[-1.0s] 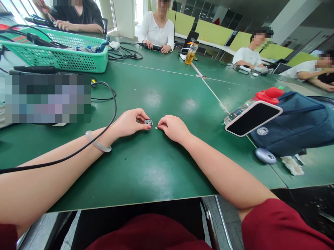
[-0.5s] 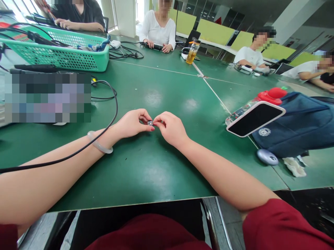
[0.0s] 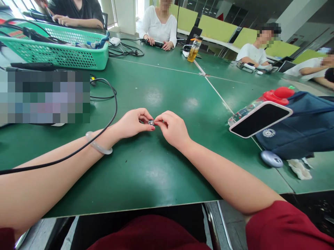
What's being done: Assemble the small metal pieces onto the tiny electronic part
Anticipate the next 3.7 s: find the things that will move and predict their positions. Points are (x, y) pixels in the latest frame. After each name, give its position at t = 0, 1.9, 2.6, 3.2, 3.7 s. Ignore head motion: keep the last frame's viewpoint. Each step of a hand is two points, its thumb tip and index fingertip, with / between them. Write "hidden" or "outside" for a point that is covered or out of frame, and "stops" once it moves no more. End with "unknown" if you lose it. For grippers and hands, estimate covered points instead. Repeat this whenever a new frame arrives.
tiny gray electronic part: (151, 122) hidden (98, 101) hidden hidden
left hand: (155, 130)/(151, 123) (107, 105)/(113, 105) (105, 102)/(103, 101) (151, 119)/(152, 120) (152, 120)/(151, 117)
right hand: (157, 122)/(154, 124) (154, 120)/(153, 123) (154, 121)/(155, 125) (158, 117)/(157, 120) (116, 157)/(112, 145)

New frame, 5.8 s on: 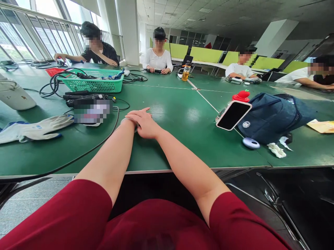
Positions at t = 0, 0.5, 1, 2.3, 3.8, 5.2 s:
right hand: (137, 127)/(124, 118) (136, 126)/(127, 114) (141, 122)/(145, 102) (173, 106)/(165, 104) (144, 111)/(138, 110) (155, 110)/(153, 113)

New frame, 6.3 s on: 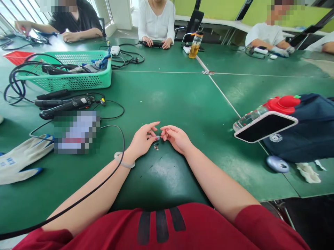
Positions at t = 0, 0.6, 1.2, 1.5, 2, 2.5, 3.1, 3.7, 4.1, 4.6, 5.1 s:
tiny gray electronic part: (157, 138) (146, 127) (149, 130) (148, 129) (148, 129) (150, 129) (155, 129) (155, 129) (158, 132) stops
left hand: (156, 137)/(160, 123) (146, 128)/(147, 120) (148, 131)/(151, 122) (150, 133)/(152, 121) (150, 132)/(151, 120) (152, 131)/(152, 123) (158, 130)/(158, 124) (159, 130)/(158, 124) (163, 135)/(160, 128) stops
right hand: (165, 129)/(162, 130) (155, 144)/(152, 142) (161, 136)/(160, 139) (165, 129)/(165, 133) (166, 130)/(167, 131) (165, 130)/(166, 130) (161, 129)/(162, 130) (162, 128)/(162, 126) (162, 131)/(161, 127) (162, 133)/(162, 128) (161, 133)/(159, 130)

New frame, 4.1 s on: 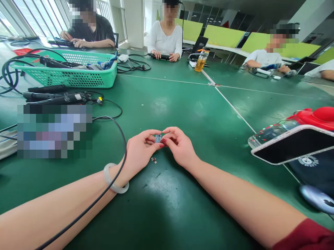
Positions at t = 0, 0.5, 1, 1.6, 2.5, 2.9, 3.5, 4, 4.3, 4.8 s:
tiny gray electronic part: (158, 138) (159, 141) (158, 140) (147, 131) (153, 133) stops
small rectangular metal clip: (155, 161) (155, 161) (155, 161) (155, 161) (155, 161) (156, 152) (159, 156) stops
small bent metal piece: (152, 159) (152, 159) (152, 159) (152, 159) (152, 159) (152, 159) (152, 159) (152, 159) (152, 159) (154, 153)
left hand: (164, 143)/(161, 134) (163, 145)/(162, 133) (161, 144)/(162, 132) (154, 134)/(154, 125) (156, 138)/(156, 126) (155, 138)/(156, 126) (155, 138)/(157, 127) (156, 137)/(157, 128) (159, 137)/(158, 130) (156, 137)/(157, 129)
right hand: (163, 139)/(163, 133) (163, 140)/(164, 135) (162, 141)/(160, 136) (151, 165)/(142, 159) (156, 154)/(156, 156) (160, 146)/(160, 151) (162, 147)/(156, 150) (166, 171)/(166, 163) (168, 164)/(170, 168) (156, 153)/(157, 156)

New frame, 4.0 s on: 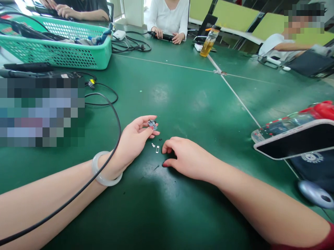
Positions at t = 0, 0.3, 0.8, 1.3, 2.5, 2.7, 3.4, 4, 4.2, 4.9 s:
tiny gray electronic part: (153, 125) (154, 126) (151, 125) (152, 125) (158, 129) (159, 131) (159, 131) (155, 127) (157, 128) (155, 124)
small bent metal piece: (153, 145) (153, 145) (153, 144) (151, 144) (163, 129) (163, 130) (162, 132) hidden hidden hidden
left hand: (154, 127)/(157, 117) (158, 127)/(158, 119) (155, 127)/(156, 118) (154, 128)/(157, 118) (162, 133)/(164, 124) (162, 135)/(166, 127) (162, 134)/(165, 126) (159, 128)/(158, 123) (162, 130)/(160, 125) (156, 122)/(158, 117)
right hand: (164, 164)/(164, 155) (166, 156)/(169, 160) (155, 144)/(156, 147) (152, 145)/(153, 146) (167, 130)/(163, 134) (168, 131)/(162, 135) (166, 131)/(164, 134) (165, 132)/(163, 133) (167, 130)/(164, 130) (160, 146)/(159, 141)

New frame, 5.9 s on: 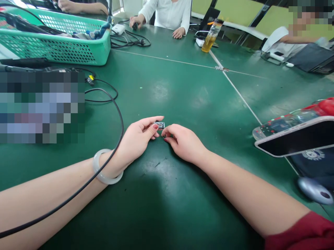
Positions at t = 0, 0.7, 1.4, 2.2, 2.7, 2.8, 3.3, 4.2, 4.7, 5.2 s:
small rectangular metal clip: (163, 136) (170, 124) (166, 129) (165, 130) (164, 131) (163, 132) hidden hidden hidden hidden
left hand: (159, 124)/(163, 118) (162, 129)/(165, 120) (165, 132)/(167, 124) (163, 130)/(167, 125) (162, 128)/(165, 123) (162, 127)/(164, 122) (165, 129)/(164, 121) (116, 113)/(99, 117) (117, 110)/(105, 111) (104, 102)/(105, 103)
right hand: (167, 138)/(162, 137) (176, 123)/(173, 126) (171, 128)/(165, 127) (166, 132)/(163, 129) (164, 134)/(163, 130) (162, 135)/(163, 130) (158, 137)/(160, 129) (168, 126)/(165, 129) stops

